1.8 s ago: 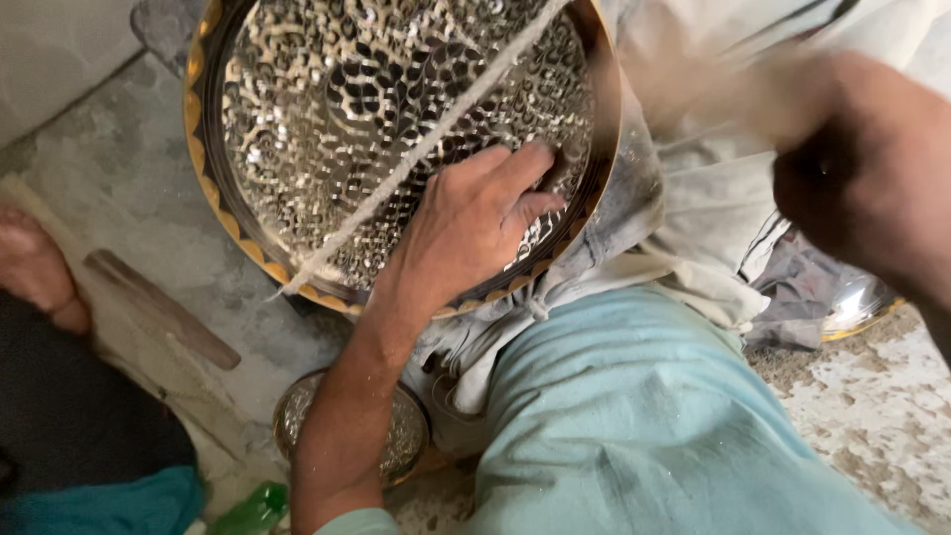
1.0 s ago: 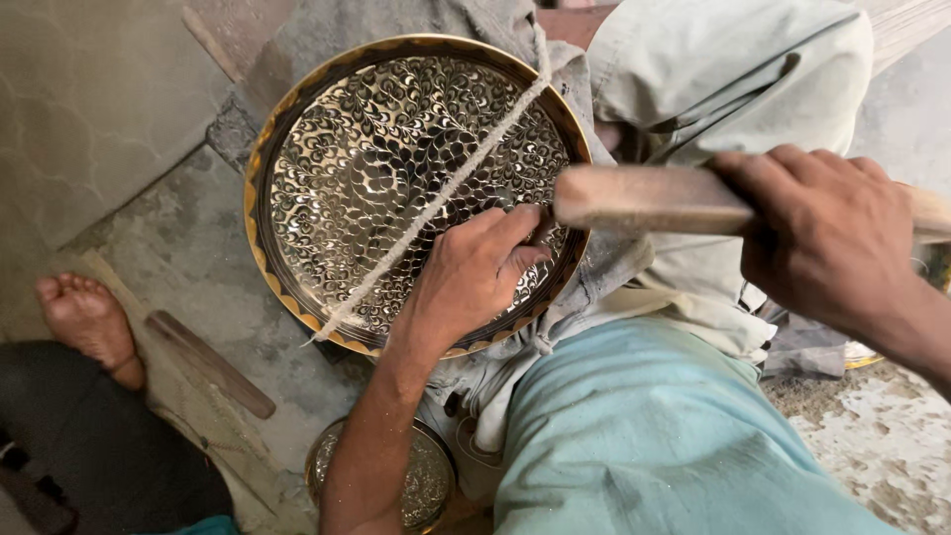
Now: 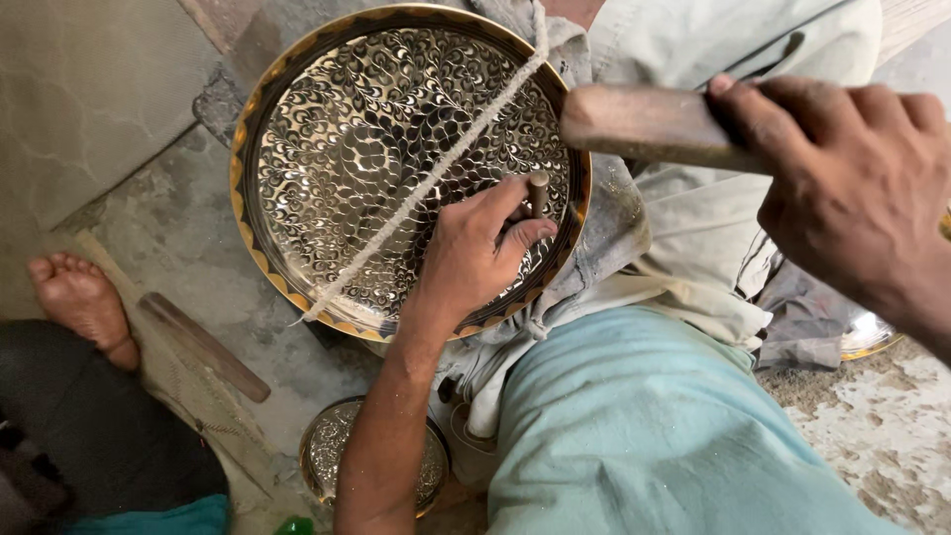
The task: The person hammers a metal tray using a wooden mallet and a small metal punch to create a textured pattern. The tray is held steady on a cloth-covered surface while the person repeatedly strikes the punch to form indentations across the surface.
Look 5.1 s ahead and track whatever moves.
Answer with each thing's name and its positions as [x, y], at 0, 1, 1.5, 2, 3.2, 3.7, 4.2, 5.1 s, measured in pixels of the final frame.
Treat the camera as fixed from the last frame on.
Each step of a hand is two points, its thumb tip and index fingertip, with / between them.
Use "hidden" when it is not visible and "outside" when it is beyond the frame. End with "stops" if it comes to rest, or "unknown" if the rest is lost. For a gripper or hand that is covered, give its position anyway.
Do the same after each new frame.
wooden mallet: [713, 129] [765, 78] [688, 150] [694, 145] [671, 148] [679, 96] [670, 129] [694, 131]
small metal punch: [536, 195] [540, 192] [541, 203] [539, 204] [514, 211] [515, 203] [515, 206] [466, 207]
left hand: [553, 225]/[545, 177] [559, 220]/[546, 182] [557, 229]/[542, 198] [551, 229]/[541, 189] [540, 223]/[520, 204] [535, 219]/[517, 189] [535, 225]/[515, 196] [502, 213]/[483, 212]
right hand: [797, 148]/[732, 88] [768, 163]/[751, 50] [793, 179]/[729, 98] [770, 193]/[741, 128] [743, 159]/[703, 110] [736, 140]/[716, 46] [736, 150]/[705, 66] [780, 144]/[735, 67]

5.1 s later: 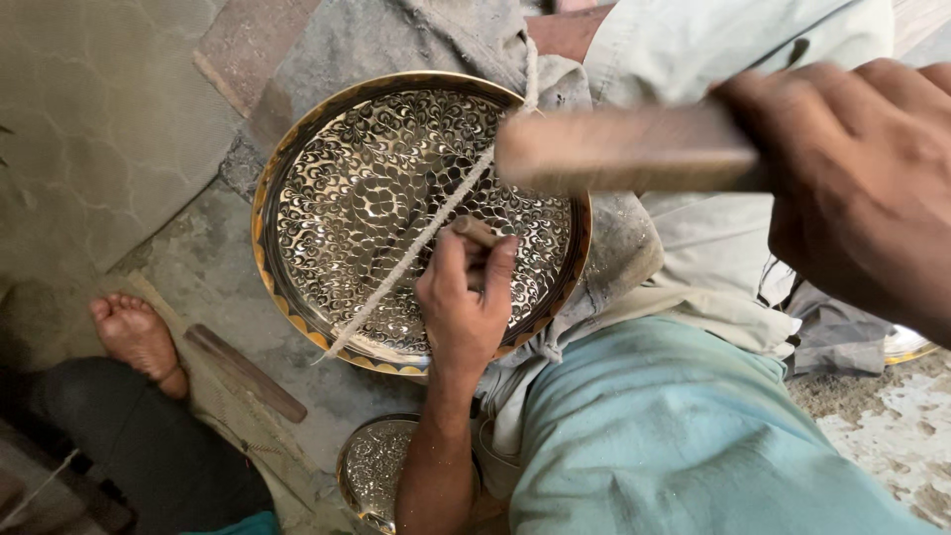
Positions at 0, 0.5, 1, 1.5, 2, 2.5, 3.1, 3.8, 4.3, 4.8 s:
wooden mallet: [698, 149] [746, 72] [654, 148] [657, 141] [698, 103] [678, 131] [701, 51] [684, 154] [687, 109] [643, 122]
small metal punch: [478, 233] [519, 227] [519, 231] [522, 226] [527, 217] [538, 222] [538, 221] [536, 235] [525, 230] [527, 227]
left hand: [513, 237]/[495, 236] [549, 238]/[526, 233] [543, 241]/[524, 228] [550, 241]/[530, 220] [555, 235]/[534, 231] [567, 234]/[543, 219] [562, 238]/[540, 228] [559, 244]/[543, 215] [555, 244]/[529, 240] [555, 245]/[531, 238]
right hand: [790, 157]/[735, 84] [775, 124]/[689, 76] [745, 138]/[685, 97] [741, 141]/[698, 85] [778, 105]/[721, 50] [778, 119]/[709, 91] [743, 132]/[711, 50] [767, 141]/[711, 114] [772, 119]/[708, 51] [720, 125]/[657, 59]

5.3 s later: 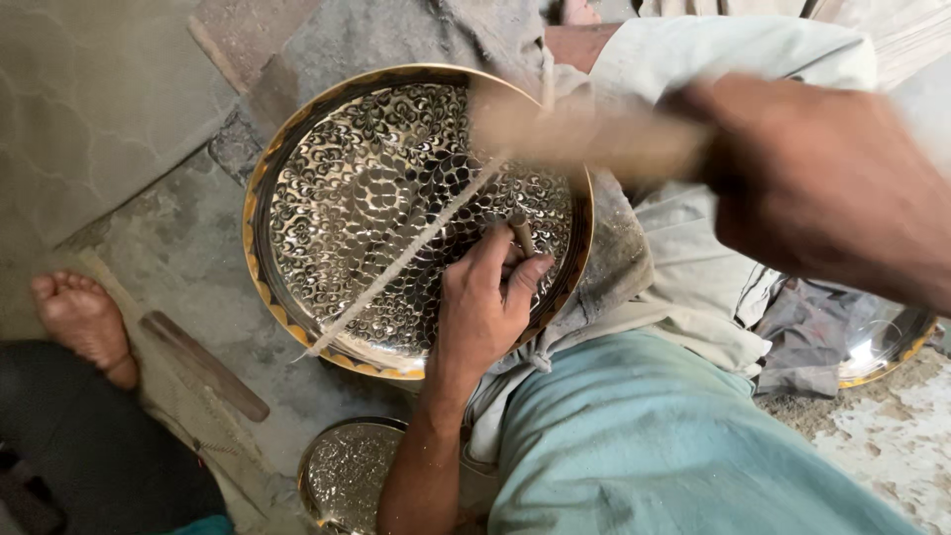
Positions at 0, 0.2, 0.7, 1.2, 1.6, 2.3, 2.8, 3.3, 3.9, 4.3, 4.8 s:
wooden mallet: [646, 144] [651, 138] [664, 178] [668, 161] [714, 210] [734, 124] [731, 112] [707, 155] [713, 153] [696, 184] [763, 142]
small metal punch: [523, 236] [523, 236] [527, 244] [521, 241] [562, 255] [549, 242] [548, 243] [545, 246] [546, 250] [545, 253] [559, 259]
left hand: [545, 257]/[527, 237] [545, 257]/[526, 240] [546, 262]/[528, 217] [546, 260]/[527, 245] [568, 276]/[551, 248] [567, 271]/[550, 233] [564, 274]/[548, 238] [561, 274]/[548, 230] [557, 274]/[550, 235] [552, 276]/[546, 242] [554, 284]/[556, 248]
right hand: [713, 157]/[670, 104] [723, 168]/[684, 114] [738, 176]/[718, 149] [730, 168]/[683, 101] [785, 213]/[759, 183] [731, 203]/[730, 113] [717, 189]/[724, 98] [733, 208]/[709, 143] [724, 213]/[720, 143] [744, 210]/[721, 160] [726, 224]/[744, 159]

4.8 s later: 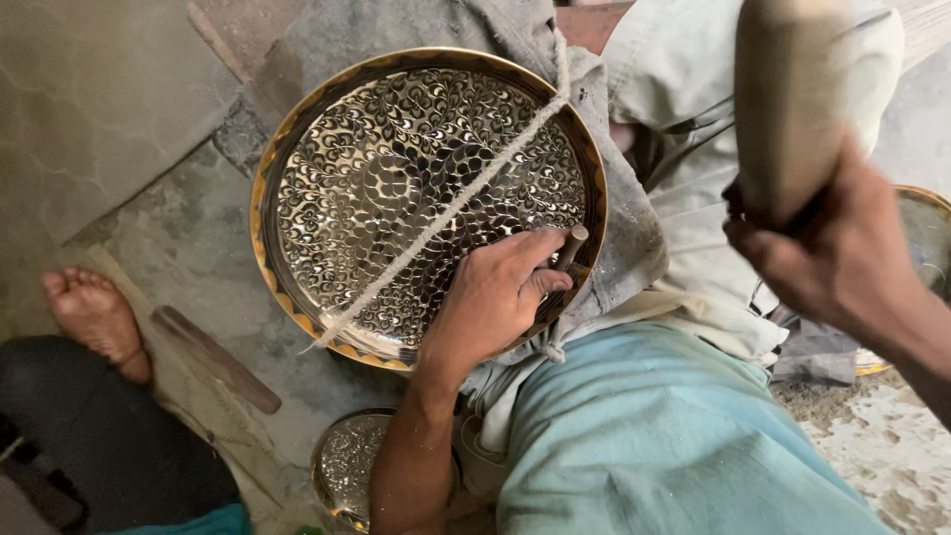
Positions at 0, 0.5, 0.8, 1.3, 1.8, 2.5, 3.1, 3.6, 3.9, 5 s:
wooden mallet: [788, 126] [790, 168] [719, 253] [687, 309] [687, 309] [687, 309] [692, 295] [787, 39] [520, 245] [355, 529]
small metal punch: [571, 250] [470, 280] [314, 358] [301, 299] [339, 330] [356, 379] [462, 292] [491, 279] [498, 274] hidden
large patterned metal tray with gold rim: [428, 208] [428, 208] [428, 208] [467, 182] [455, 214] [448, 199] stops
left hand: [566, 276]/[567, 238] [502, 279]/[491, 268] [346, 345]/[310, 338] [314, 279]/[306, 272] [353, 312]/[333, 305] [390, 363]/[371, 355] [495, 292]/[465, 277] [517, 254]/[500, 262] [520, 244]/[499, 257] [546, 248]/[556, 260]
right hand: [745, 212]/[764, 144] [790, 226]/[816, 154] [722, 226]/[734, 180] [595, 61]/[605, 21] [602, 115]/outside [740, 129]/[752, 117] [691, 260]/[691, 173] [809, 137]/[837, 4] [708, 71]/[592, 47] [625, 186]/[494, 197]

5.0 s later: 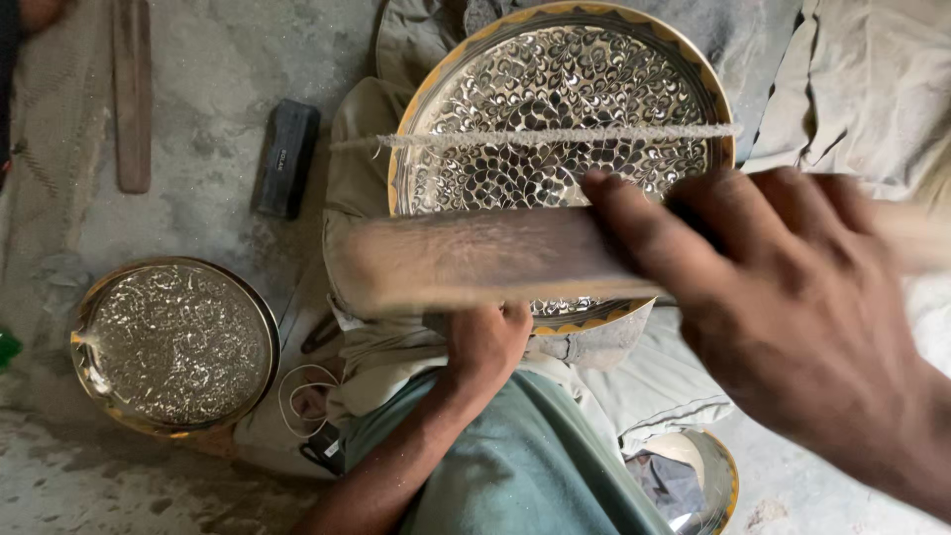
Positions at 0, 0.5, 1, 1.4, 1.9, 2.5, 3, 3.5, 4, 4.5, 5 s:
wooden mallet: [609, 253] [677, 267] [687, 253] [683, 229] [689, 228] [644, 217] [626, 172] [644, 186] [776, 217] [822, 167] [682, 187]
small metal punch: hidden [496, 285] hidden hidden hidden hidden hidden [491, 287] [495, 264] [500, 278] hidden
left hand: [513, 286]/[510, 302] [514, 282]/[507, 307] [509, 282]/[509, 293] [519, 276]/[508, 278] [514, 285]/[504, 307] [508, 284]/[496, 304] [508, 289]/[502, 303] [514, 275]/[498, 278] [531, 266]/[505, 256] [531, 270]/[504, 258] [533, 276]/[509, 278]
right hand: [694, 274]/[617, 196] [669, 256]/[614, 172] [667, 268]/[611, 200] [673, 256]/[620, 185] [665, 244]/[607, 169] [728, 265]/[666, 176] [626, 223]/[593, 160] [664, 246]/[602, 169] [769, 249]/[732, 182] [665, 233]/[642, 168] [698, 236]/[646, 173]

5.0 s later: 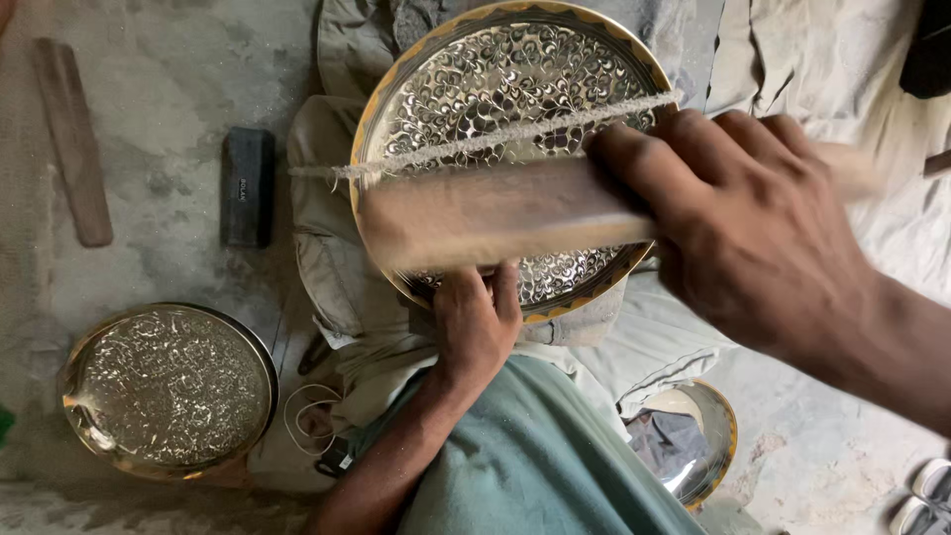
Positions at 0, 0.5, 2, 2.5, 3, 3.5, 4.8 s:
wooden mallet: [617, 201] [646, 199] [714, 193] [659, 193] [636, 193] [626, 198] [708, 206]
left hand: [514, 264]/[490, 269] [514, 267]/[493, 274] [523, 261]/[499, 239] [524, 258]/[495, 236] [527, 261]/[504, 252] stops
right hand: [660, 208]/[601, 156] [662, 211]/[615, 162] [713, 199]/[700, 163] [665, 211]/[642, 165] [676, 197]/[654, 128] [687, 223]/[652, 159] [679, 220]/[652, 174]

